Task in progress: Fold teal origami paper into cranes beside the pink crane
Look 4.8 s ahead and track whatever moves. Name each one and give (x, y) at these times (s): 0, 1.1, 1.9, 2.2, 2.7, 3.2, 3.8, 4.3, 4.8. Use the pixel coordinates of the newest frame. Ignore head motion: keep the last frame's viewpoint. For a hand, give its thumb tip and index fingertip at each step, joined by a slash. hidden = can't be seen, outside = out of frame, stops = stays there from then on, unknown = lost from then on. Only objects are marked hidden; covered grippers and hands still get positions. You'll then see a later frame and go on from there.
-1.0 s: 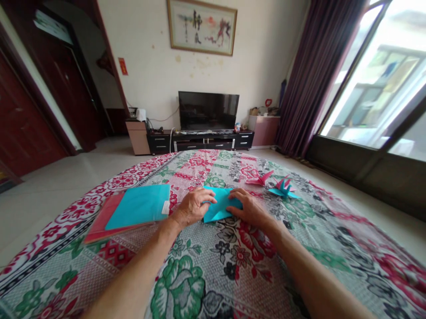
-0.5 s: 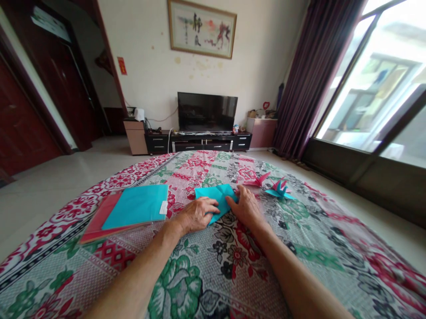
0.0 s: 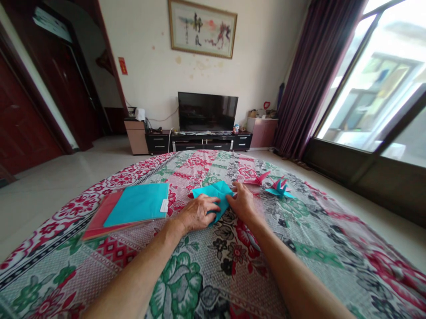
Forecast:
creased teal origami sheet: (216, 195) (215, 196) (214, 199) (214, 194) (215, 184) (217, 181) (230, 175) (234, 172) (238, 171)
left hand: (214, 214)/(220, 214) (211, 218)/(221, 212) (202, 197)/(201, 186) (200, 187)/(197, 174) (197, 178)/(188, 164) (201, 176)/(193, 165) (223, 195)/(220, 204) (224, 196)/(221, 205) (227, 203)/(223, 207)
right hand: (230, 195)/(232, 184) (218, 218)/(218, 211) (217, 216)/(226, 190) (220, 205)/(233, 182) (224, 204)/(217, 196) (222, 200)/(221, 198) (229, 195)/(231, 195) stops

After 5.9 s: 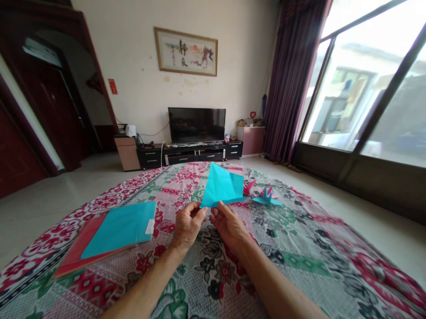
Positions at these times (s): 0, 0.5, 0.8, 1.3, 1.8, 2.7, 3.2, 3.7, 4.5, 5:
left hand: (207, 207)/(206, 209) (209, 208)/(208, 211) (207, 206)/(206, 212) (205, 207)/(204, 216) (205, 207)/(205, 215) (203, 206)/(202, 214) (203, 206)/(203, 214) (199, 205)/(200, 213) (199, 205)/(199, 214) (197, 206)/(195, 215)
right hand: (219, 203)/(222, 205) (216, 205)/(218, 205) (221, 202)/(224, 204) (221, 201)/(224, 205) (222, 201)/(225, 206) (223, 201)/(226, 205) (223, 200)/(226, 206) (229, 197)/(232, 203) stops

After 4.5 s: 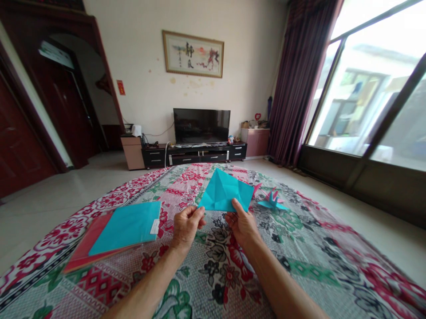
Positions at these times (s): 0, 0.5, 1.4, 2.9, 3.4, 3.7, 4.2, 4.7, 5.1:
creased teal origami sheet: (226, 193) (223, 195) (220, 205) (217, 209) stops
left hand: (204, 207)/(203, 216) (201, 208)/(200, 217) (197, 215)/(196, 221) (194, 221)/(194, 226) stops
right hand: (233, 200)/(235, 205) (234, 200)/(236, 205) (233, 210)/(239, 217) (229, 214)/(231, 215) (230, 215)/(234, 216) stops

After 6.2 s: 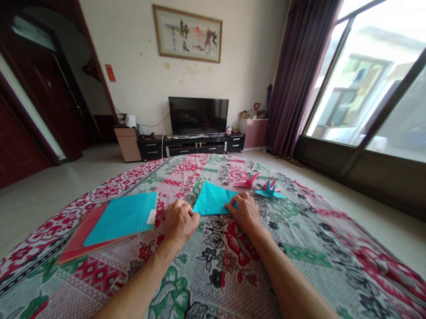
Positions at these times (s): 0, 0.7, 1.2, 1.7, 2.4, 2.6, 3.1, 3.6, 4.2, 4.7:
left hand: (193, 212)/(192, 217) (192, 212)/(191, 214) (192, 212)/(193, 208) (192, 213)/(194, 211) (193, 212)/(194, 212) (193, 212)/(195, 212) (193, 214)/(202, 212) (200, 215)/(210, 213) stops
right hand: (228, 205)/(231, 205) (226, 204)/(221, 206) (219, 207)/(222, 205) (212, 210)/(223, 204) (205, 211)/(222, 204) (204, 210)/(222, 204) (217, 210)/(224, 204) (222, 208)/(224, 204) (235, 206)/(234, 206) (219, 207)/(215, 204)

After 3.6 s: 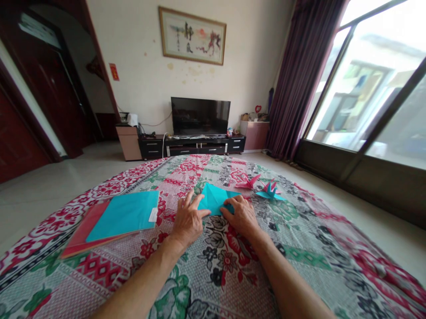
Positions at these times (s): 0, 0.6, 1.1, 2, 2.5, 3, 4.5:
left hand: (201, 214)/(211, 213) (199, 216)/(211, 214) (198, 216)/(211, 214) (194, 206)/(198, 202) (191, 209)/(195, 207) (193, 213)/(195, 209) (188, 210)/(192, 210)
right hand: (223, 208)/(225, 205) (236, 206)/(234, 206) (220, 207)/(216, 204) (215, 209)/(214, 211) (204, 211)/(213, 208) (201, 211)/(213, 208) (214, 208)/(212, 208)

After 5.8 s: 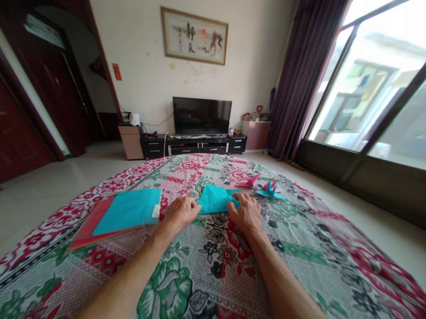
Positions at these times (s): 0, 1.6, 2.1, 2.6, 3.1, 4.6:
creased teal origami sheet: (216, 199) (198, 189) (201, 187) (199, 191) (202, 192) (215, 187)
left hand: (198, 206)/(194, 211) (184, 187)/(177, 175) (184, 190)/(182, 179) (183, 193)/(183, 186) (186, 193)/(184, 180) (191, 198)/(202, 192)
right hand: (233, 202)/(232, 195) (209, 211)/(204, 206) (218, 205)/(211, 205) (218, 212)/(210, 208) (227, 200)/(227, 188) (227, 199)/(225, 192)

